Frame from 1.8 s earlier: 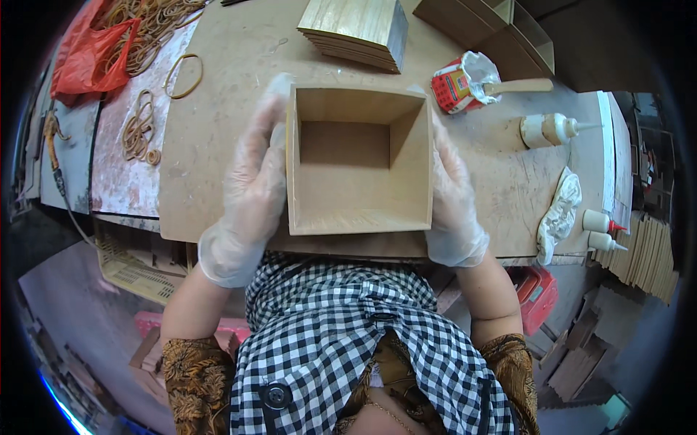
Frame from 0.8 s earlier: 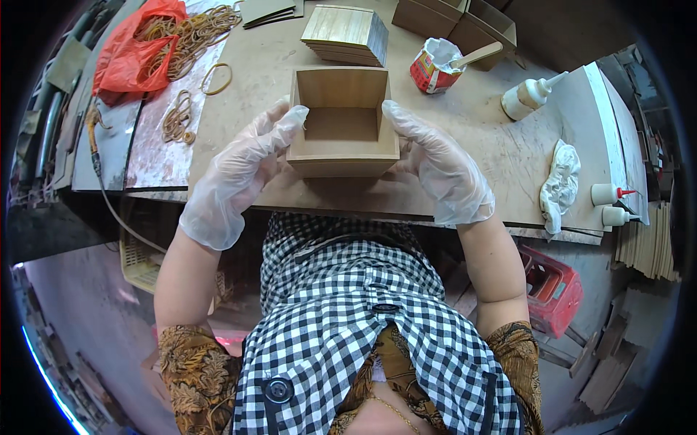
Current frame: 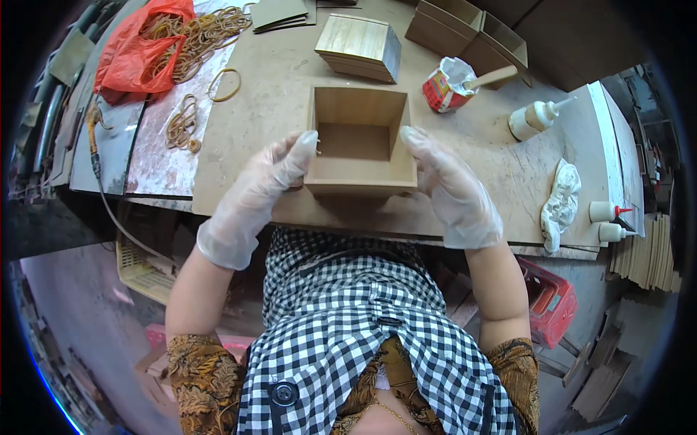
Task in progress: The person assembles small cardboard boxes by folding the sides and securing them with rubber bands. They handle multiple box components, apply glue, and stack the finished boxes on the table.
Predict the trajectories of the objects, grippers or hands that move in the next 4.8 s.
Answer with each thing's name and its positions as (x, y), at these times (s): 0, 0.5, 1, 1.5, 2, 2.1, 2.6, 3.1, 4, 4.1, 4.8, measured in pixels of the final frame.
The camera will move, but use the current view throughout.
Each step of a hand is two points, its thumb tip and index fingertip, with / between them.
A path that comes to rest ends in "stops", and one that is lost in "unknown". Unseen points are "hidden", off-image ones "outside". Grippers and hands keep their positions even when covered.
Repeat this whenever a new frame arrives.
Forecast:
small open cardboard box: (360, 141) (361, 148) (398, 148) (385, 166) (383, 165) (391, 167) (384, 172) (377, 158) (375, 170) (371, 166) (370, 164)
left hand: (312, 144)/(314, 139) (252, 134)/(284, 102) (345, 153)/(325, 93) (336, 195)/(296, 124) (327, 201)/(293, 127) (350, 228)/(294, 130) (343, 209)/(366, 218) (336, 215)/(349, 193) (334, 122)/(343, 106) (333, 121)/(337, 105) (344, 136)/(346, 121)
right hand: (415, 134)/(397, 130) (445, 138)/(415, 112) (476, 133)/(420, 118) (475, 134)/(404, 123) (483, 126)/(404, 114) (481, 127)/(408, 111) (433, 128)/(398, 97) (405, 142)/(400, 101) (340, 116)/(357, 121) (346, 117)/(360, 119) (346, 104)/(371, 118)

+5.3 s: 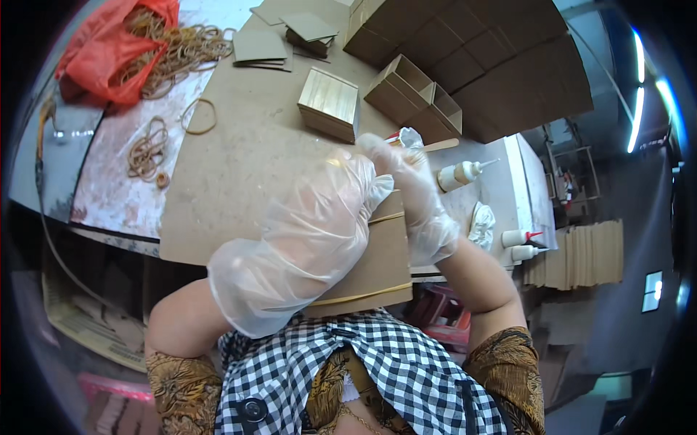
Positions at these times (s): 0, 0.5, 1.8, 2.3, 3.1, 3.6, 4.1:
small open cardboard box: (365, 256) (341, 255) (344, 251) (344, 252) (325, 265) (326, 267) (315, 266)
left hand: (378, 189)/(369, 187) (338, 212)/(327, 218) (333, 218)/(327, 227) (343, 203)/(345, 196) (321, 195)/(320, 194) (323, 195)/(329, 183) (318, 193)/(331, 174)
right hand: (369, 140)/(370, 176) (343, 179)/(335, 210) (336, 186)/(323, 215) (355, 183)/(330, 208) (342, 198)/(326, 212) (340, 201)/(328, 214) (344, 198)/(326, 209)

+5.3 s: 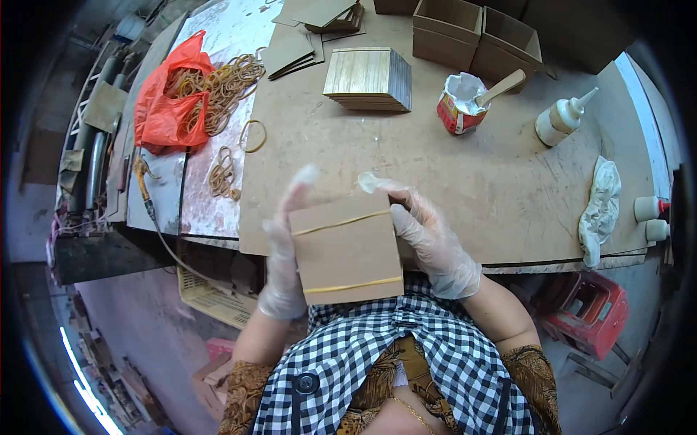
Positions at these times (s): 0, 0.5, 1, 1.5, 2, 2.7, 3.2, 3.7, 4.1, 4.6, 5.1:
small open cardboard box: (346, 248) (337, 205) (344, 219) (350, 185) (370, 180) (362, 179) (362, 179) (362, 179) (361, 172) (359, 170) (372, 176)
tan rubber band: (253, 136) (253, 136) (253, 136) (253, 136) (253, 136) (265, 124) (314, 149) (348, 235) (363, 222) (356, 183) (379, 168)
left hand: (263, 220)/(309, 175) (302, 258)/(334, 200) (338, 310)/(256, 200) (364, 244)/(347, 186) (306, 240)/(296, 168) (262, 131)/(260, 131) (271, 141)/(260, 76) (263, 221)/(224, 184) (327, 205)/(317, 128) (298, 191)/(311, 129) (314, 160)/(329, 129)
right hand: (390, 209)/(371, 192) (395, 192)/(382, 194) (415, 205)/(399, 191) (406, 229)/(406, 187) (412, 230)/(415, 190) (461, 174)/(468, 131) (357, 124)/(356, 107) (444, 209)/(452, 165) (424, 204)/(403, 131) (427, 168)/(391, 131) (412, 123)/(384, 105)

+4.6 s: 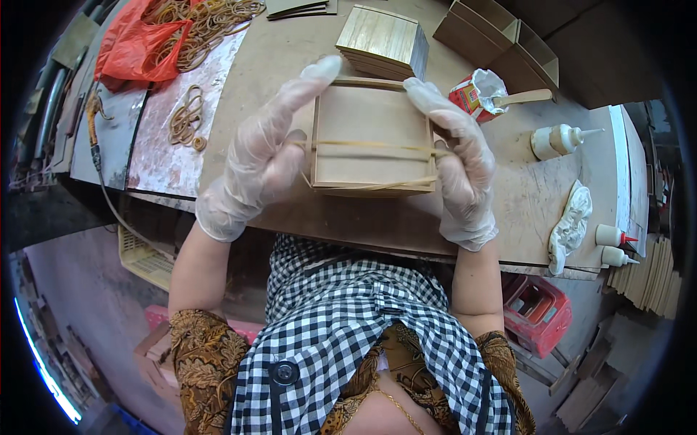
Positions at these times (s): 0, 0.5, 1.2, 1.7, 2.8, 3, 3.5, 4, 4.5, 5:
small open cardboard box: (374, 138) (379, 148) (376, 153) (379, 161) (347, 177) (345, 174) (344, 173) (355, 165) stops
tan rubber band: (372, 152) (392, 141) (391, 183) (392, 204) (390, 238) (406, 207) (408, 202) (364, 219) (349, 198) (332, 175)
left hand: (293, 150)/(333, 77) (313, 116)/(341, 85) (323, 120)/(329, 101) (332, 112)/(336, 97) (344, 235)/(352, 186) (342, 248)/(347, 186) (316, 231)/(274, 153) (331, 251)/(289, 151) (335, 242)/(300, 157) (332, 269)/(257, 145)
right hand: (446, 153)/(426, 105) (441, 104)/(415, 76) (438, 147)/(428, 111) (447, 195)/(432, 129) (405, 229)/(408, 152) (393, 207)/(402, 155) (404, 181)/(394, 154) (411, 135)/(393, 90) (404, 92)/(383, 80) (437, 125)/(423, 108)

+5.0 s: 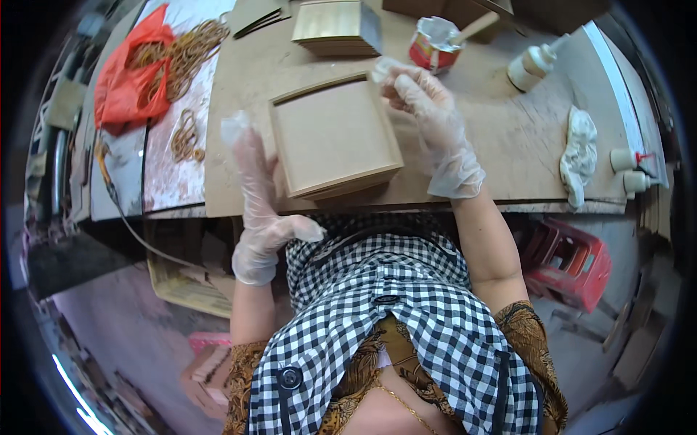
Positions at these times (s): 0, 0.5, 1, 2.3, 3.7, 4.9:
small open cardboard box: (335, 136) (286, 125) (304, 133) (541, 3) (513, 30) (515, 24)
tan rubber band: (301, 139) (279, 122) (291, 90) hidden hidden hidden
left hand: (324, 228)/(237, 133) (251, 154)/(265, 114) (266, 132)/(278, 107) (283, 155)/(282, 138) (290, 149)/(289, 140) (299, 120)/(284, 94)
right hand: (399, 79)/(385, 70) (379, 128)/(359, 97) (372, 182)/(375, 104) (569, 8)/(571, 16) outside (465, 155)/(488, 130)

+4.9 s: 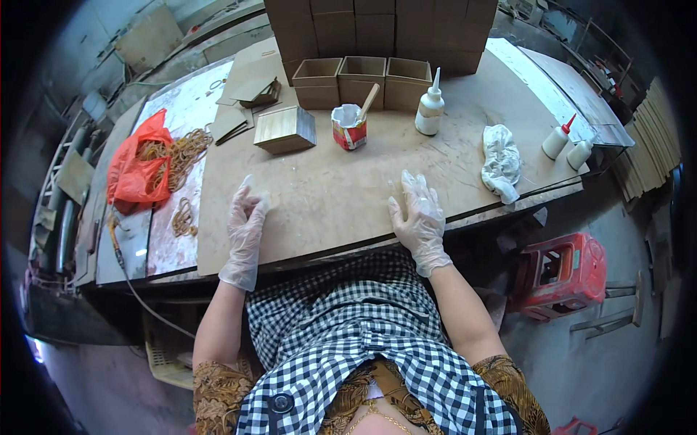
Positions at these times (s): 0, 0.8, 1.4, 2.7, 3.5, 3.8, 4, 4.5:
pair of open cardboard boxes: (340, 83) (340, 83) (344, 77) (352, 76) (348, 77) (346, 70) (326, 46) (204, 35)
left hand: (263, 201)/(251, 183) (325, 90)/(338, 66) (337, 84)/(344, 78) (368, 78)/(352, 72) (352, 74)/(352, 77) (343, 72)/(348, 69) (307, 60)/(319, 52) (178, 42)/(196, 22)
right hand: (394, 202)/(406, 176) (397, 208)/(408, 179) (398, 210)/(408, 182) (394, 226)/(401, 196) (398, 211)/(402, 188) (400, 199)/(400, 182) (397, 199)/(394, 172) (402, 201)/(395, 169)

